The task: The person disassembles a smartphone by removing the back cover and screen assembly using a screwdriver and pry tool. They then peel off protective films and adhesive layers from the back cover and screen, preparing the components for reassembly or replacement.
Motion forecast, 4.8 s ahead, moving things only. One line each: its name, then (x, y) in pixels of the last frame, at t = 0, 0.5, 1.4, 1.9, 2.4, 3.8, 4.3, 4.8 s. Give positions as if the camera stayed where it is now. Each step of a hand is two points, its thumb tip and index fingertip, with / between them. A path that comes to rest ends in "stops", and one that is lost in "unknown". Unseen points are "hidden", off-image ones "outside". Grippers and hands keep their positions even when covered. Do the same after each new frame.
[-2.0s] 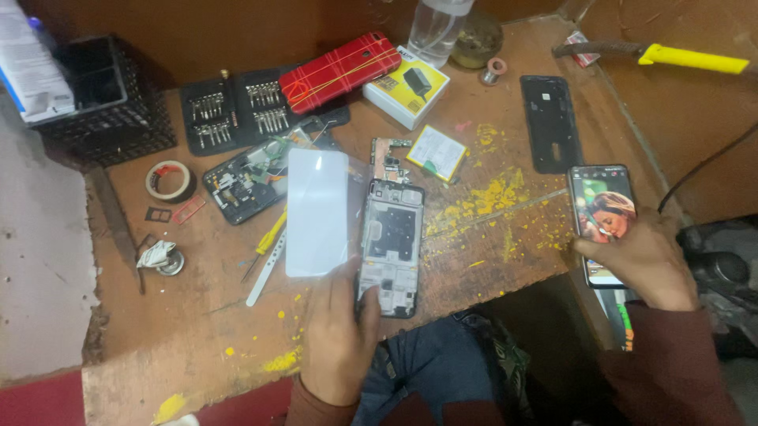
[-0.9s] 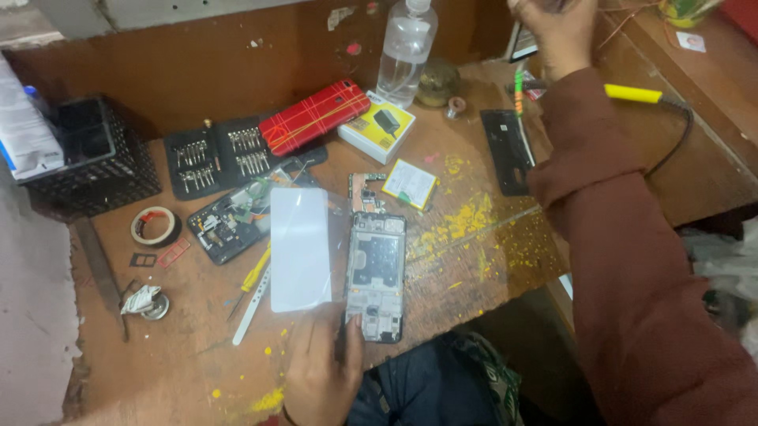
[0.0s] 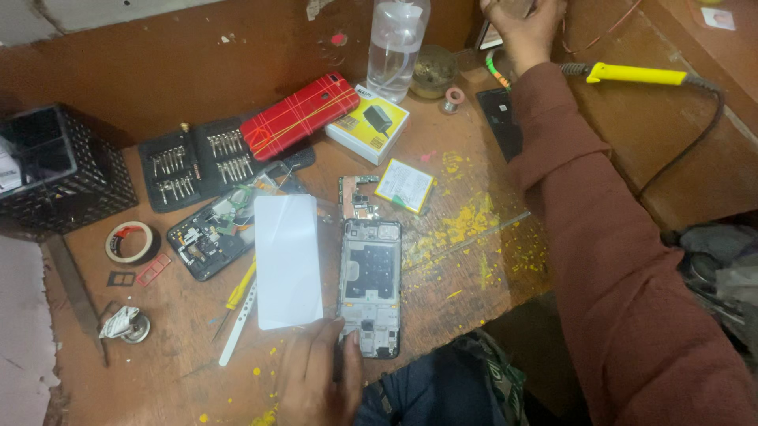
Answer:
smartphone with lit screen: (495, 24) (505, 26) (505, 12) (503, 30) stops
white charging cable with green and orange tape: (499, 76) (506, 83) (688, 285) (546, 191) stops
stack of white and clear film sheets: (289, 260) (289, 260) (289, 260) (289, 260) (289, 260) (294, 236) (300, 216) (302, 198)
left hand: (350, 334)/(336, 321) (352, 334)/(338, 321) (349, 329)/(336, 318) (348, 325)/(337, 315) (363, 346)/(357, 337) (282, 250)/(255, 197) (291, 245)/(273, 218) (288, 235)/(271, 201)
right hand: outside (480, 8)/outside (487, 2)/outside (457, 20)/outside (335, 240)/(341, 226) (328, 212)/(337, 193) (339, 191)/(332, 184) (350, 173)/(340, 161)

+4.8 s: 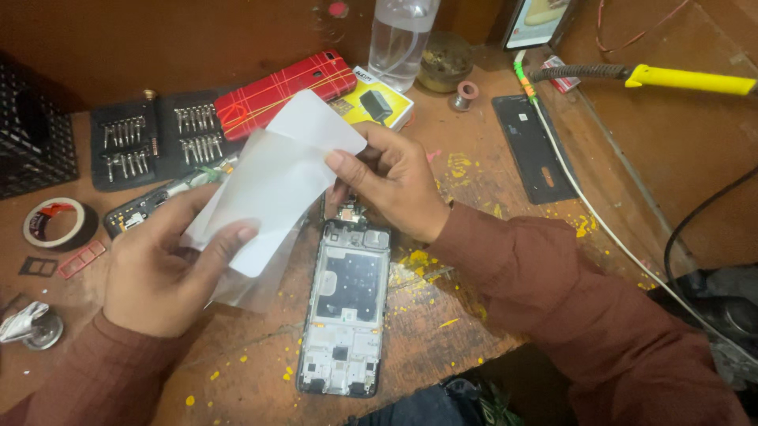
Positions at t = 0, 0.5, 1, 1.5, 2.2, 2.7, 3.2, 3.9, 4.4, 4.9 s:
stack of white and clear film sheets: (272, 189) (280, 185) (278, 188) (264, 217) (235, 206) stops
phone frame with layered screen assembly: (345, 308) (345, 308) (345, 308) (345, 308) (342, 311) (342, 318) (349, 326) (301, 257) (301, 211) (316, 195)
left hand: (248, 234)/(231, 188) (208, 211)/(195, 186) (224, 221)/(187, 188) (224, 223)/(208, 214) (301, 325)/(262, 303) (304, 344)/(262, 316) (318, 346)/(280, 311) (282, 303)/(275, 286) (295, 291)/(264, 254) (290, 308)/(244, 214)
right hand: (335, 162)/(325, 147) (337, 157)/(323, 143) (338, 155)/(323, 166) (315, 191)/(311, 158) (332, 275)/(319, 228) (354, 289)/(315, 241) (370, 303)/(340, 249) (331, 244)/(333, 171) (311, 258)/(302, 154) (338, 231)/(318, 112)

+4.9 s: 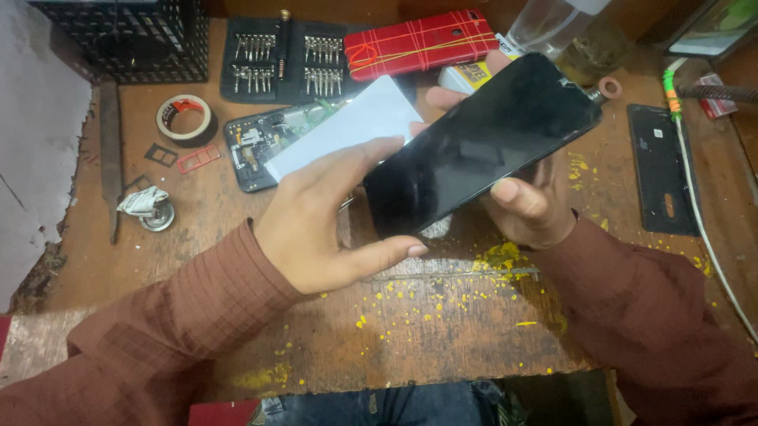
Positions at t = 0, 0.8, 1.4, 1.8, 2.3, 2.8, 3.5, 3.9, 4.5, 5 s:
phone frame with layered screen assembly: (480, 144) (480, 150) (466, 159) (473, 152) (503, 128) (453, 173) (455, 207) (456, 218) (447, 228) (491, 142)
left hand: (413, 251)/(400, 142) (407, 249)/(404, 145) (398, 257)/(401, 144) (386, 254)/(407, 153) (390, 230)/(418, 174) (398, 213)/(412, 179) (221, 99)/(208, 47) (144, 69)/(138, 21) (148, 95)/(124, 35) (333, 173)/(321, 137)
right hand: (500, 189)/(497, 56) (473, 215)/(488, 67) (455, 222)/(455, 116) (464, 207)/(463, 117) (515, 157)/(481, 89) (504, 138)/(438, 145) (477, 170)/(396, 180) (471, 189)/(393, 187) (456, 208)/(383, 205) (525, 117)/(441, 108)

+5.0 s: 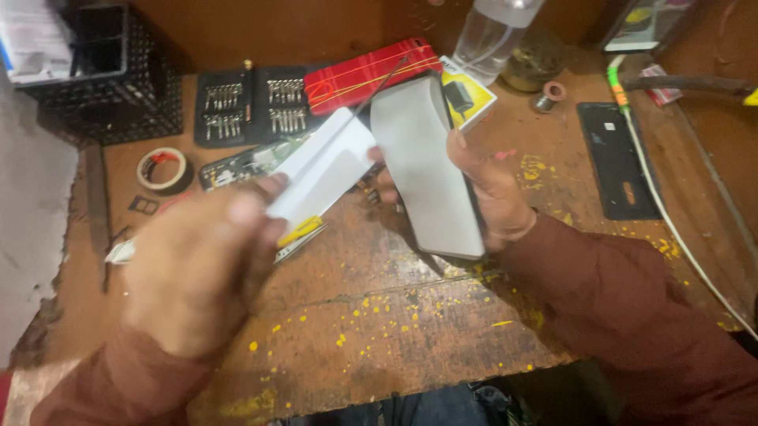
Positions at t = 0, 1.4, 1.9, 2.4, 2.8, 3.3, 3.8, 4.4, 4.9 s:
phone frame with layered screen assembly: (426, 168) (420, 184) (418, 192) (410, 193) (421, 182) (418, 177) (426, 204) (399, 277) (399, 282)
left hand: (276, 217)/(245, 192) (352, 247)/(356, 214) (301, 198)/(299, 181) (288, 194)/(288, 177) (383, 273)/(356, 207) (345, 244)/(348, 197) (230, 172)/(131, 123) (228, 95)/(210, 73) (272, 98)/(265, 81)
right hand: (456, 141)/(389, 139) (462, 162)/(399, 140) (450, 173)/(387, 129) (431, 192)/(382, 130) (447, 164)/(399, 137) (436, 161)/(402, 129) (442, 157)/(368, 169) (386, 207)/(331, 226) (392, 178)/(326, 223)

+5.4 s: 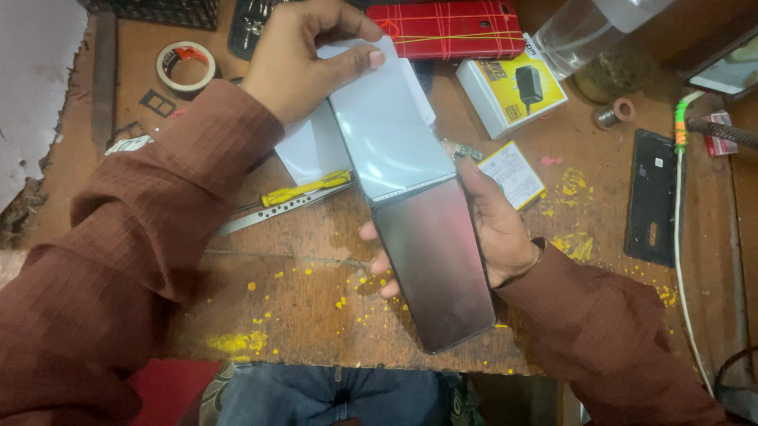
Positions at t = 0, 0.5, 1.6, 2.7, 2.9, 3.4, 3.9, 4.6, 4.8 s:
phone frame with layered screen assembly: (434, 263) (433, 263) (446, 273) (442, 257) (438, 253) (439, 240) (438, 233) (448, 243) (454, 254)
yellow screwdriver: (298, 191) (298, 191) (298, 191) (359, 166) (326, 242) (330, 271) (335, 303) (324, 283) (322, 282)
left hand: (376, 63)/(377, 42) (378, 65)/(380, 42) (293, 92)/(273, 76) (403, 190)/(406, 157) (394, 210)/(396, 167) (394, 217)/(377, 214) (402, 197)/(353, 211) (406, 202)/(367, 187) (403, 211)/(373, 183)
right hand: (463, 158)/(376, 187) (466, 153)/(379, 179) (449, 159)/(404, 155) (470, 140)/(425, 150) (469, 136)/(416, 139) (472, 129)/(414, 126) (477, 123)/(418, 119) (499, 133)/(436, 123) (485, 152)/(444, 135)

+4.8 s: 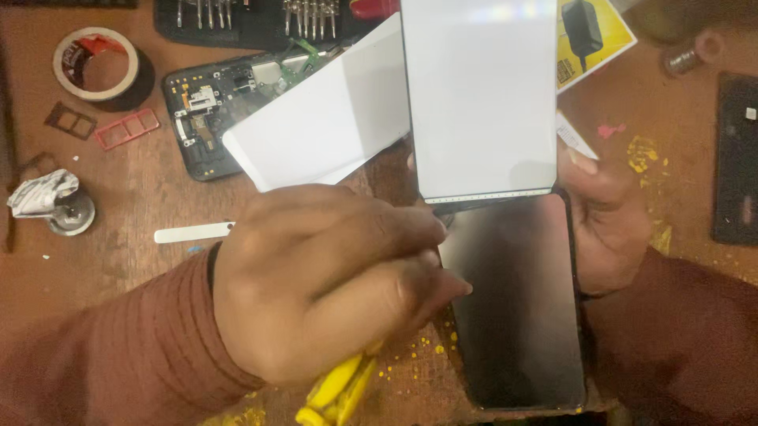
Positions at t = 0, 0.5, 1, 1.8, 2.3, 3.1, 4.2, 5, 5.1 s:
phone frame with layered screen assembly: (512, 296) (511, 304) (522, 308) (493, 327) (504, 328) (512, 325) (511, 299) (510, 311) (509, 316)
yellow screwdriver: (353, 373) (336, 181) (406, 358) (371, 144) (371, 145) (390, 155) (341, 134) (374, 156) (362, 135)
left hand: (464, 286)/(421, 259) (414, 234)/(400, 204) (444, 298)/(431, 264) (414, 224)/(415, 178) (411, 211)/(414, 182) (418, 224)/(421, 208) (382, 172)/(426, 188) (408, 215)/(427, 215) (395, 180)/(422, 187)
right hand: (553, 160)/(484, 131) (515, 177)/(479, 158) (537, 167)/(482, 141) (509, 188)/(392, 163) (529, 194)/(434, 168) (527, 197)/(445, 164) (556, 184)/(455, 154) (568, 180)/(470, 139) (571, 190)/(458, 143)

